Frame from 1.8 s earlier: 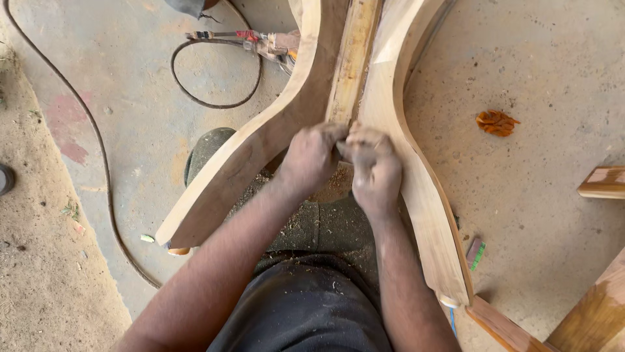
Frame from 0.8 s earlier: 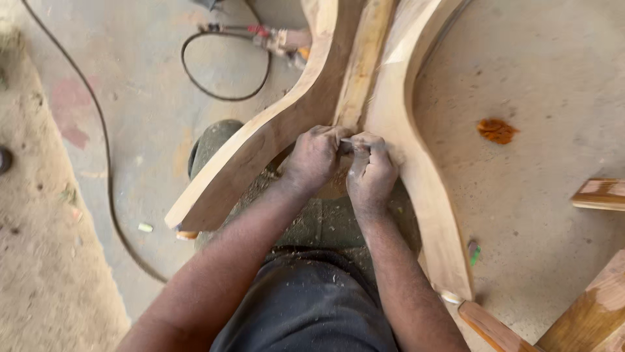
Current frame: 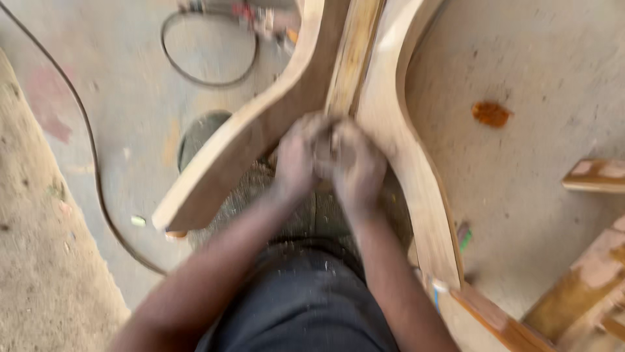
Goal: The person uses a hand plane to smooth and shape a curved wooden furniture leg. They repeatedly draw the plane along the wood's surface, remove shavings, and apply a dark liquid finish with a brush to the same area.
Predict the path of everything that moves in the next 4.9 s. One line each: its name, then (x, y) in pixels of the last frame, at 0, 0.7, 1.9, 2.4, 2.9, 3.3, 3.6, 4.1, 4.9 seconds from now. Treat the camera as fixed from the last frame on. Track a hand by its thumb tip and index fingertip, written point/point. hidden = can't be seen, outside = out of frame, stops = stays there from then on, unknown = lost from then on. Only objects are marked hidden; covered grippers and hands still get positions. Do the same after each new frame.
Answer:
flat slotted metal plane blade: (325, 149) (326, 127) (378, 113) (352, 161) (320, 178) (334, 120) (358, 1) (367, 5) outside
left hand: (326, 147)/(329, 122) (325, 131)/(332, 120) (348, 122)/(362, 107) (337, 149)/(350, 134) (323, 180)/(332, 168) (338, 152)/(340, 151) (365, 38)/(351, 40) (372, 10)/outside outside
right hand: (329, 148)/(339, 132) (336, 131)/(334, 130) (365, 108)/(366, 107) (361, 153)/(350, 145) (330, 181)/(335, 171) (356, 142)/(357, 142) (362, 38)/(363, 40) (377, 19)/(373, 13) outside

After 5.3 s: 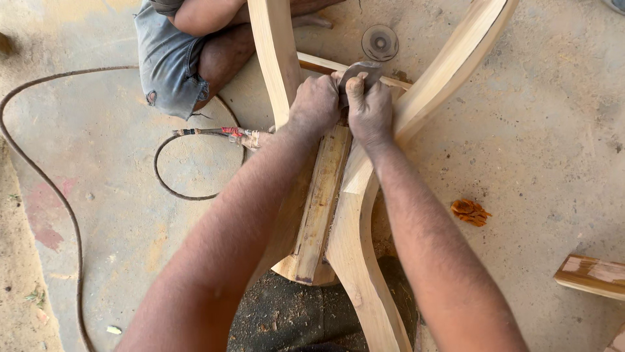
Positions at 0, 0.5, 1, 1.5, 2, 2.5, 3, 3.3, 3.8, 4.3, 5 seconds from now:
flat slotted metal plane blade: (354, 82) (359, 89) (350, 87) (344, 109) (350, 86) (362, 114) (355, 94) (352, 83) (350, 102) (351, 92) (351, 94)
left hand: (340, 97)/(341, 90) (343, 116)/(335, 105) (333, 98)/(330, 98) (329, 118)/(325, 119) (338, 105)/(330, 106) (347, 110)/(349, 109) (334, 109)/(334, 109) (339, 105)/(331, 110) (342, 107)/(333, 101) (337, 100)/(340, 97) (337, 105)/(332, 109)
right hand: (353, 73)/(340, 74) (354, 84)/(341, 90) (348, 89)/(340, 79) (337, 106)/(333, 99) (345, 86)/(344, 87) (358, 101)/(360, 113) (346, 101)/(349, 100) (346, 89)/(354, 110) (342, 93)/(345, 94) (349, 93)/(348, 96) (347, 98)/(342, 98)

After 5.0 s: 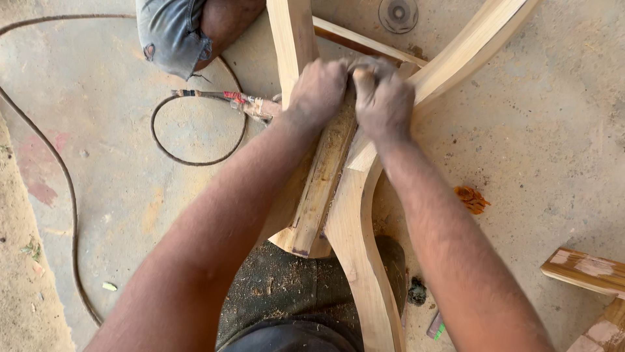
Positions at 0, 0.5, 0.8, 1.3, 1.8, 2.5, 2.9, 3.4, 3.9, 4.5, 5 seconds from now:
flat slotted metal plane blade: (365, 68) (368, 73) (369, 81) (357, 86) (332, 63) (343, 65) (344, 69) (344, 71) (345, 67) (347, 68) (319, 147)
left hand: (349, 80)/(343, 83) (353, 88)/(351, 74) (353, 95)/(346, 82) (334, 110)/(322, 111) (331, 84)/(325, 85) (321, 75)/(318, 68) (320, 71)/(316, 63) (329, 69)/(320, 64) (324, 64)/(317, 64) (322, 81)/(316, 79) (299, 160)/(286, 160)
right hand: (363, 71)/(355, 72) (362, 77)/(363, 79) (360, 79)/(369, 112) (344, 87)/(355, 115) (330, 72)/(343, 64) (335, 80)/(339, 76) (347, 77)/(350, 75) (346, 71)/(348, 62) (347, 74)/(353, 73) (341, 77)/(349, 77) (329, 136)/(325, 139)

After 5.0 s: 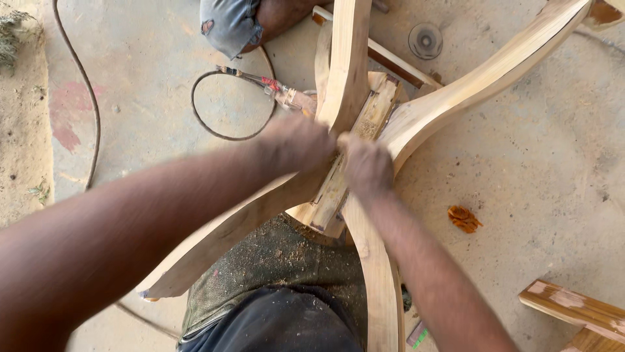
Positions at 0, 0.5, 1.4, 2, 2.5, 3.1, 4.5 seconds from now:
flat slotted metal plane blade: (340, 145) (282, 213) (197, 236) (347, 189) (392, 64) (378, 91) (343, 160)
left hand: (321, 152)/(308, 150) (255, 236)/(258, 222) (209, 235)/(214, 231) (336, 198)/(329, 195) (386, 84)/(376, 71) (377, 78)/(374, 79) (313, 165)/(331, 158)
right hand: (350, 138)/(344, 140) (298, 215)/(293, 223) (308, 224)/(330, 173) (338, 221)/(343, 171) (388, 65)/(392, 61) (381, 84)/(383, 81) (335, 169)/(344, 162)

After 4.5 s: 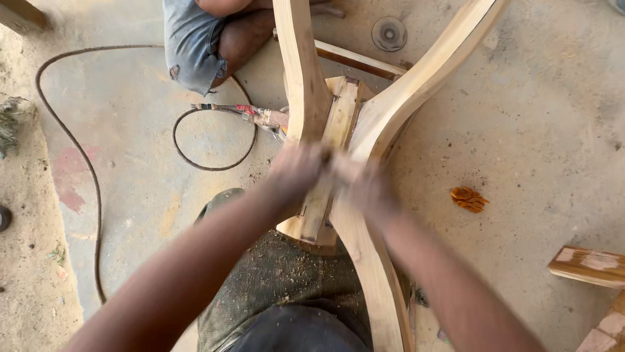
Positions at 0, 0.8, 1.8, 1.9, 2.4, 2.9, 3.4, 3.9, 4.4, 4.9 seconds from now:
flat slotted metal plane blade: (330, 164) (304, 237) (308, 269) (311, 254) (308, 204) (325, 163) (316, 49) (308, 47) (315, 66) (314, 59)
wooden furniture frame with curved legs: (330, 158) (330, 158) (330, 158) (330, 158) (330, 158) (330, 158) (327, 161) (320, 165) stops
left hand: (304, 176)/(320, 165) (306, 216)/(306, 206) (297, 263)/(305, 253) (298, 241)/(306, 221) (304, 185)/(316, 188) (316, 165)/(317, 164) (338, 82)/(332, 88) (310, 91)/(303, 90) (325, 88)/(314, 90) (321, 86)/(310, 92)
right hand: (323, 175)/(331, 166) (310, 220)/(306, 214) (306, 276)/(316, 270) (305, 258)/(303, 238) (322, 237)/(317, 196) (338, 170)/(336, 167) (379, 111)/(405, 111) (352, 118)/(364, 137) (352, 119)/(381, 136) (349, 122)/(378, 139)

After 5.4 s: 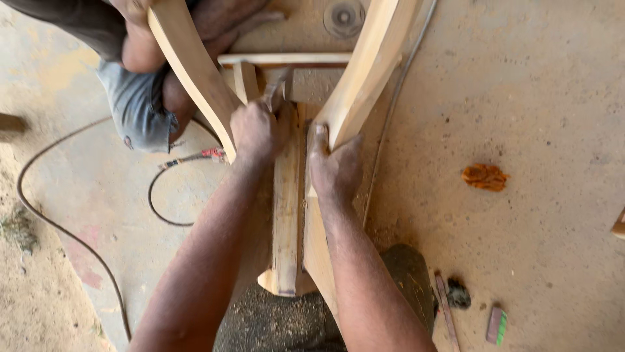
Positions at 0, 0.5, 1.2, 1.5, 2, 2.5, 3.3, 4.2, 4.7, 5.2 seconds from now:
flat slotted metal plane blade: (279, 90) (255, 73) (275, 80) (275, 109) (284, 167) (292, 177) (285, 125) (286, 118) (286, 116) (288, 113)
left hand: (288, 106)/(278, 113) (284, 103)/(270, 117) (289, 97)/(281, 107) (287, 118)/(292, 104) (280, 160)/(276, 137) (269, 180)/(268, 159) (285, 149)/(269, 124) (292, 134)/(271, 102) (293, 129)/(280, 112) (286, 134)/(275, 118)
right hand: (320, 126)/(350, 130) (322, 128)/(353, 132) (322, 124)/(360, 130) (318, 128)/(348, 134) (307, 114)/(303, 125) (304, 139)/(297, 142) (336, 121)/(351, 131) (342, 113)/(370, 116) (351, 117)/(372, 124) (345, 107)/(356, 119)

